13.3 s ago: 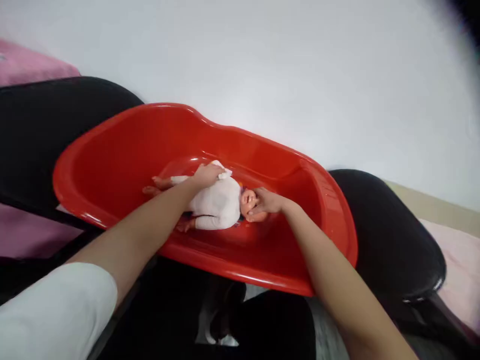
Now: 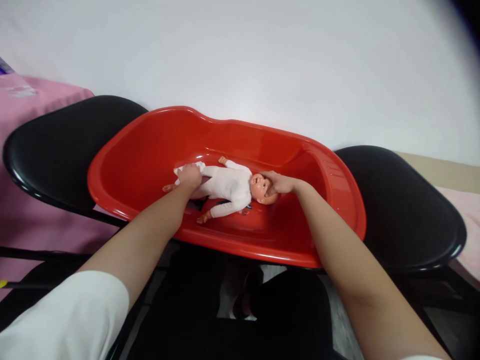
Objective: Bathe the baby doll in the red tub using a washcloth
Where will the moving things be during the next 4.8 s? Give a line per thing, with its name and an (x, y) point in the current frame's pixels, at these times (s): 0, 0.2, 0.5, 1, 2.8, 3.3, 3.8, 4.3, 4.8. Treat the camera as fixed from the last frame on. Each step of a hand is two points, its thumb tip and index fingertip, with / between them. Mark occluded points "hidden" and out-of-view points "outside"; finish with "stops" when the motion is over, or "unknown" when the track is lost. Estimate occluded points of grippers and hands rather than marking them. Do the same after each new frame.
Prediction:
white patterned washcloth: (189, 170) (209, 161) (226, 187) (223, 188) (229, 168) (227, 169) (225, 171) (216, 201) (219, 201)
left hand: (203, 163)/(198, 164) (214, 158)/(211, 161) (246, 182)/(248, 181) (235, 181)/(237, 171) (218, 149)/(217, 156) unknown

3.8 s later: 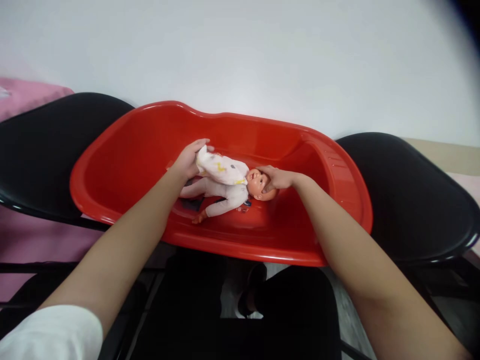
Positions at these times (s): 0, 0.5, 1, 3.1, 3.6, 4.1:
white patterned washcloth: (221, 168) (213, 200) (216, 199) (188, 200) (188, 193) (187, 186)
left hand: (206, 138)/(209, 142) (228, 178)/(227, 180) (238, 182)/(234, 167) (194, 194)/(195, 183) unknown

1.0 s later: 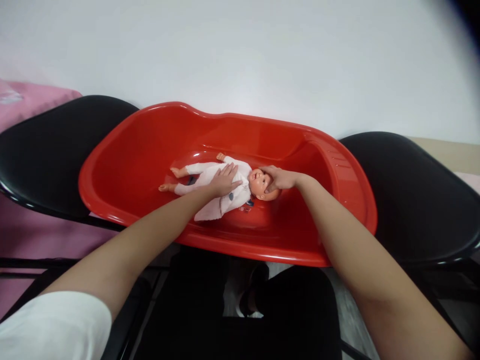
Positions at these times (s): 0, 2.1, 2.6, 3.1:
white patterned washcloth: (220, 199) (192, 200) (192, 193) (192, 186)
left hand: (241, 182)/(237, 167) (198, 194)/(198, 183) unknown

